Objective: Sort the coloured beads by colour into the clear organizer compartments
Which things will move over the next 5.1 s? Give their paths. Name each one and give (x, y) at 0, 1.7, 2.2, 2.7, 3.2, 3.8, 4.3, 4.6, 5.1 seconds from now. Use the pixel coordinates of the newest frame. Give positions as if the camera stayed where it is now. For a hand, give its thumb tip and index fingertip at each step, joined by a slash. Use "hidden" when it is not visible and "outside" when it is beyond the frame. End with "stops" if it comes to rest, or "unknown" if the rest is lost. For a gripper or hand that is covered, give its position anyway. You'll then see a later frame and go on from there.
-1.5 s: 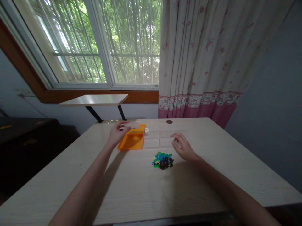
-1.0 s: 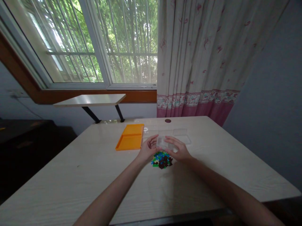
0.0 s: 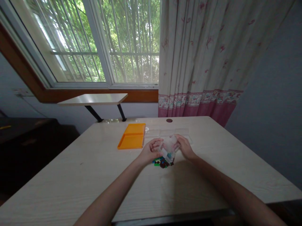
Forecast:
small clear hinged box: (169, 148) (198, 137) (198, 137) (195, 138) stops
left hand: (163, 156)/(162, 142) (157, 150)/(160, 150) (158, 150)/(160, 150) (158, 149)/(159, 150) (149, 154)/(152, 155) (155, 157)/(160, 152) (155, 158)/(159, 156) (155, 157)/(158, 156) (158, 158)/(159, 156)
right hand: (176, 137)/(171, 138) (204, 143)/(200, 136) (203, 144)/(200, 136) (204, 143)/(201, 135) (185, 143)/(182, 142) (169, 173)/(163, 152) (168, 171)/(162, 155) (169, 170)/(162, 155) (170, 167)/(167, 160)

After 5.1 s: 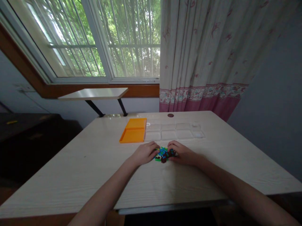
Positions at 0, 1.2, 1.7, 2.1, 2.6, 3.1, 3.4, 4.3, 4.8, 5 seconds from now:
dark brown bead: hidden hidden (165, 149) (168, 148) (163, 130) (166, 139) (162, 136) (154, 139) stops
left hand: (159, 152)/(160, 149) (165, 160)/(163, 149) (165, 153)/(165, 151) (164, 151)/(165, 149) (161, 134)/(161, 132) (162, 143)/(164, 139) (160, 140)/(160, 138) (153, 149)/(154, 151) (152, 153)/(156, 152) (152, 152)/(156, 152)
right hand: (170, 160)/(168, 153) (170, 153)/(172, 151) (169, 152)/(167, 150) (169, 151)/(167, 148) (175, 153)/(174, 153) (175, 156)/(174, 155) stops

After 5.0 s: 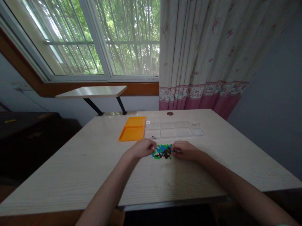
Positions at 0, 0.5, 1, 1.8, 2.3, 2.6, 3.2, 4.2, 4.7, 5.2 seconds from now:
white bead: hidden hidden hidden (171, 149) (167, 146) (168, 145) (152, 131) (135, 129) (135, 133) (135, 136)
left hand: (151, 150)/(155, 150) (155, 150)/(157, 150) (155, 148)/(156, 148) (156, 147)/(157, 148) (167, 146)/(167, 146) (168, 146)/(167, 145) (151, 133)/(151, 132) (136, 130)/(135, 130) (134, 133)/(133, 134) (163, 147)/(165, 148)
right hand: (174, 154)/(173, 153) (173, 154)/(173, 153) (173, 154)/(173, 153) (172, 151)/(171, 149) (169, 147)/(168, 146) (170, 146)/(169, 145) (176, 154)/(175, 152) (173, 151)/(173, 150) (173, 150)/(172, 150) (171, 152)/(172, 150)

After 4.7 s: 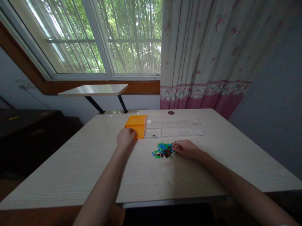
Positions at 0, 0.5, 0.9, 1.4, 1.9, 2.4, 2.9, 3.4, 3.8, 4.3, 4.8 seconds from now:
blue bead: hidden hidden (169, 148) (170, 146) (177, 138) (179, 134) (178, 132) (174, 134) stops
green bead: hidden hidden hidden hidden hidden hidden hidden hidden hidden (166, 145) (176, 136)
left hand: (135, 131)/(134, 132) (164, 146)/(166, 147) (169, 150)/(169, 151) (168, 148)/(169, 148) (159, 142)/(159, 143) (158, 159)/(156, 154) (156, 159)/(155, 156) (154, 158)/(156, 156) (154, 152)/(156, 155) (165, 148)/(164, 152) (158, 146)/(155, 148)
right hand: (174, 149)/(173, 149) (172, 151)/(172, 149) (172, 149)/(172, 148) (172, 149)/(171, 146) (178, 139)/(177, 137) (181, 137)/(180, 134) (180, 135)/(179, 133) (181, 133)/(179, 132) (177, 140)/(174, 139) (169, 151)/(167, 148) (178, 139)/(177, 136)

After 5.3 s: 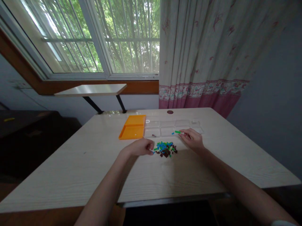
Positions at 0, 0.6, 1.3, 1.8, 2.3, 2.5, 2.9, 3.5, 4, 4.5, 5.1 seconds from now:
green bead: (177, 132) (180, 128) (184, 131) stops
left hand: (152, 155)/(150, 152) (153, 152)/(151, 152) (150, 150)/(152, 150) (152, 150)/(154, 150) (152, 150)/(154, 148) (154, 149)/(158, 146) (154, 149)/(157, 147) (154, 149)/(157, 147) (161, 147)/(163, 147) (166, 149)/(166, 149) (165, 148)/(166, 148)
right hand: (180, 135)/(179, 132) (183, 130)/(182, 128) (185, 130)/(183, 130) (174, 145)/(171, 146) (174, 145)/(172, 145) (175, 147)/(173, 148) (174, 150)/(172, 151) (174, 150)/(172, 150) (173, 148)/(172, 148) stops

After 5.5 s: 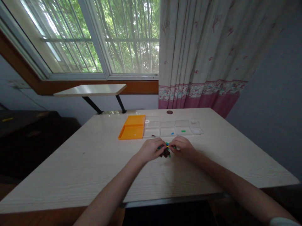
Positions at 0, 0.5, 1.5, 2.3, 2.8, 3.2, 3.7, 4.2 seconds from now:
yellow bead: (168, 146) (178, 135) (196, 129) (198, 132) stops
left hand: (164, 147)/(165, 147) (155, 144)/(156, 145) (155, 144)/(156, 145) (155, 143)/(156, 144) (157, 144)/(160, 143) (163, 149)/(165, 149) (167, 150)/(168, 148) (166, 147)/(167, 147)
right hand: (170, 147)/(170, 147) (179, 137)/(178, 136) (198, 129)/(198, 130) (178, 147)/(172, 146) (176, 147)/(174, 147) (175, 148)/(174, 148) (172, 145)/(172, 148) (171, 144)/(171, 147)

